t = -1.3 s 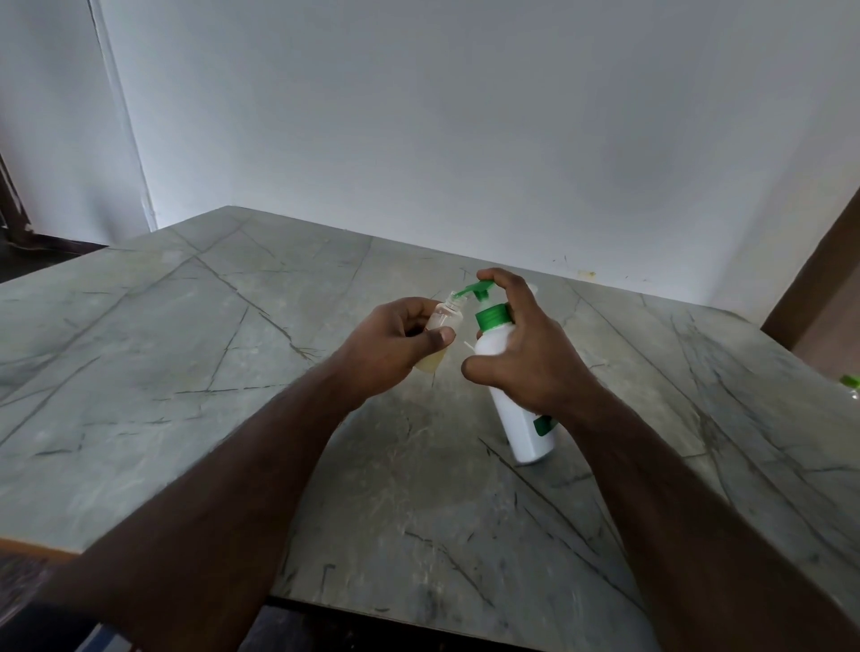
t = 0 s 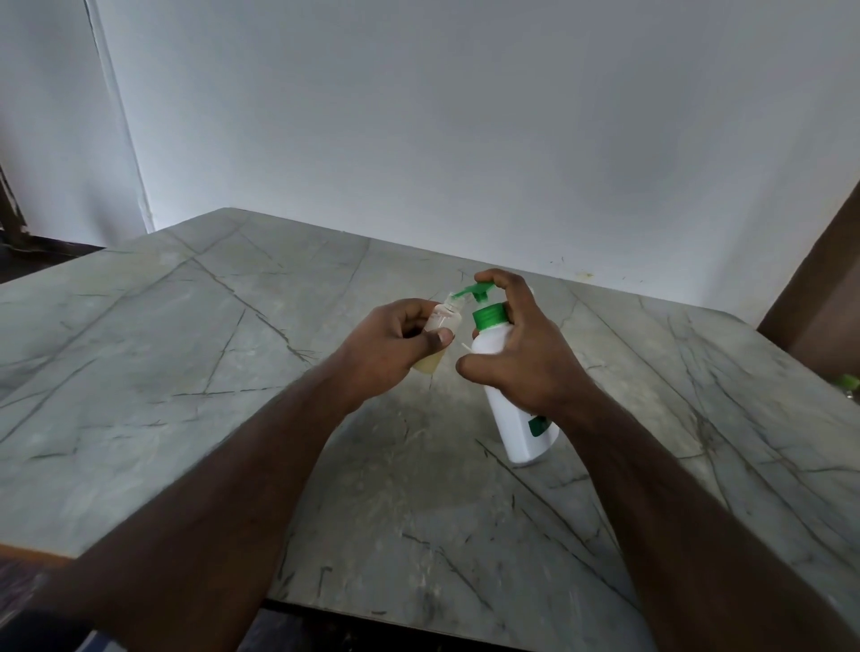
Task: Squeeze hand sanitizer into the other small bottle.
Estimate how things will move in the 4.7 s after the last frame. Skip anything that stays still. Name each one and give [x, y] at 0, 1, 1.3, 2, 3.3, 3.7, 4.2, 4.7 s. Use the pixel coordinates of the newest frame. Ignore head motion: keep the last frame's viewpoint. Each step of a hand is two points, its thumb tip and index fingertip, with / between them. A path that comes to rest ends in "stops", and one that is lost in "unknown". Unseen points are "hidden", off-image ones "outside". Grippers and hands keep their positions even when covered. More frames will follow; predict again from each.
small clear bottle with red label: [437, 337] [437, 337] [439, 333] [439, 318] stops
right hand: [458, 365]/[479, 276] [456, 366]/[478, 275] [456, 363]/[481, 266] [465, 349]/[502, 249] [460, 353]/[483, 261] stops

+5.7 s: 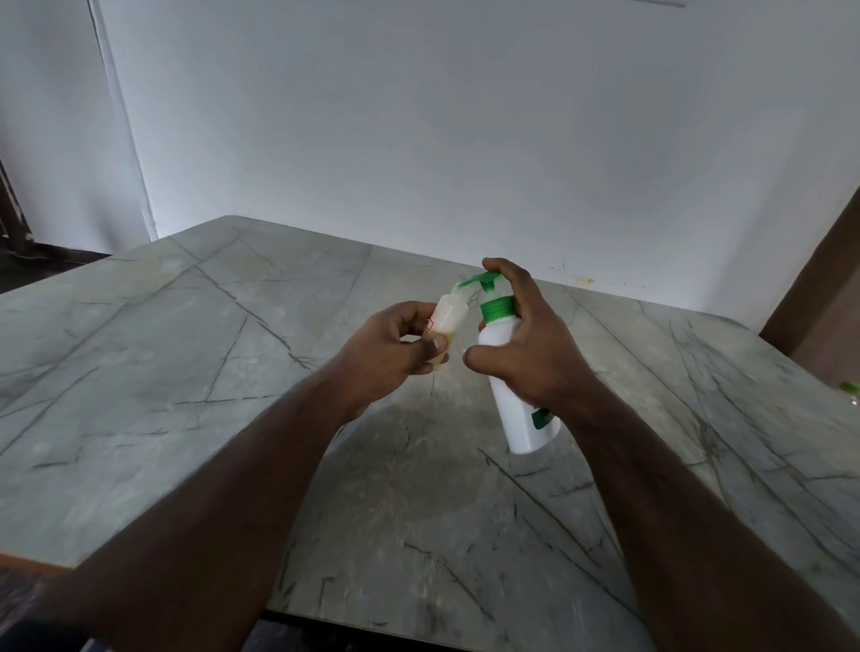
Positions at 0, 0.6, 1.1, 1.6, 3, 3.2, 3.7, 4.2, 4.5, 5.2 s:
white sanitizer bottle with green pump: [512, 378] [513, 377] [512, 378] [512, 380] [545, 346] [516, 378] [515, 342] [506, 358] [512, 364] [516, 373]
right hand: [463, 358]/[489, 261] [465, 356]/[489, 265] [464, 359]/[486, 267] [463, 360]/[486, 268] [518, 323]/[567, 227] [484, 353]/[513, 245] [482, 342]/[532, 266] [465, 342]/[543, 254] [471, 340]/[535, 252] [466, 360]/[506, 253]

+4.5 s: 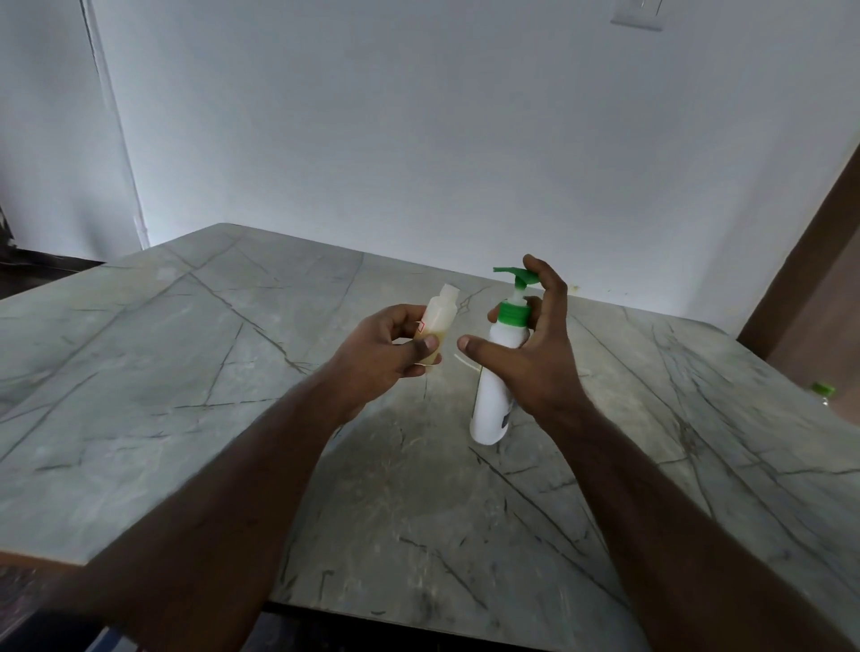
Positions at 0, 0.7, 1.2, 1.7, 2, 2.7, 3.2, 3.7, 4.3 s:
white sanitizer bottle with green pump: [500, 367] [504, 376] [501, 378] [505, 375] [505, 374] [504, 372] [508, 372] [505, 375] [503, 341]
right hand: [461, 345]/[521, 261] [457, 364]/[494, 262] [455, 365]/[480, 277] [456, 362]/[479, 275] [457, 362]/[480, 268] [456, 359]/[483, 267] [458, 358]/[485, 263] [456, 359]/[483, 269] [464, 315]/[506, 261]

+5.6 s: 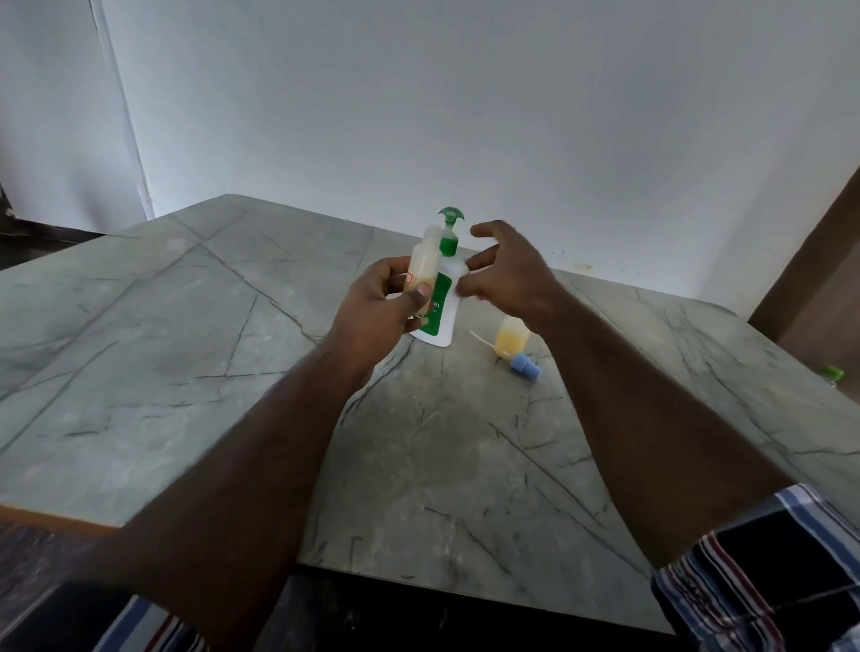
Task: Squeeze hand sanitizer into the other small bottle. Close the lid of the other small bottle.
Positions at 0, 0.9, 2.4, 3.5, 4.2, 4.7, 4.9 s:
small clear bottle with red label: [422, 273] [445, 323] [448, 320] [464, 333] stops
blue spray cap with dip tube: [523, 366] [529, 350] [559, 292] [507, 305] [502, 306] stops
left hand: [422, 285]/[415, 265] [446, 336]/[448, 313] [450, 333]/[444, 305] [463, 352]/[466, 321] stops
right hand: [454, 292]/[470, 238] [517, 355]/[538, 359] [551, 306]/[557, 290] [505, 315]/[505, 283] [501, 310]/[506, 277] [497, 304]/[514, 256] [495, 309]/[507, 263]

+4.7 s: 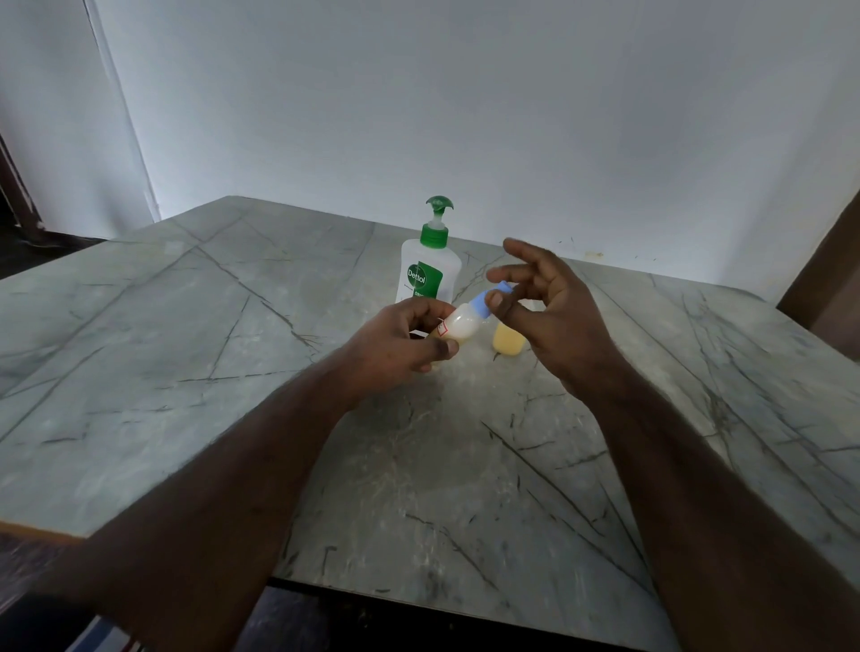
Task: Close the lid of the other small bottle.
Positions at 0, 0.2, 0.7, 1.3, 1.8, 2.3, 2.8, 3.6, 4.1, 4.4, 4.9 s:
small clear bottle with red label: [456, 327] [456, 327] [458, 328] [462, 325] [476, 337] [465, 327] [469, 334] [470, 334] [477, 325] [488, 320] [479, 311]
blue spray cap with dip tube: [489, 298] [488, 299] [498, 294] [492, 293] [499, 289] [488, 285] [489, 282] [485, 282] [494, 280] [511, 277] [489, 272]
left hand: [454, 346]/[457, 316] [455, 346]/[458, 316] [456, 346]/[460, 316] [459, 342]/[465, 315] [470, 343]/[486, 327] [467, 328]/[479, 319] [465, 327]/[482, 324] [466, 327]/[480, 324] [468, 315]/[475, 309] [456, 313]/[453, 298] [453, 321]/[450, 305]
right hand: [486, 296]/[504, 244] [484, 302]/[497, 252] [476, 296]/[498, 246] [490, 298]/[495, 249] [507, 278]/[478, 276] [486, 280]/[462, 289] [489, 280]/[462, 288] [489, 280]/[461, 284] [495, 269]/[480, 269] [500, 267]/[503, 287] [477, 276]/[492, 275]

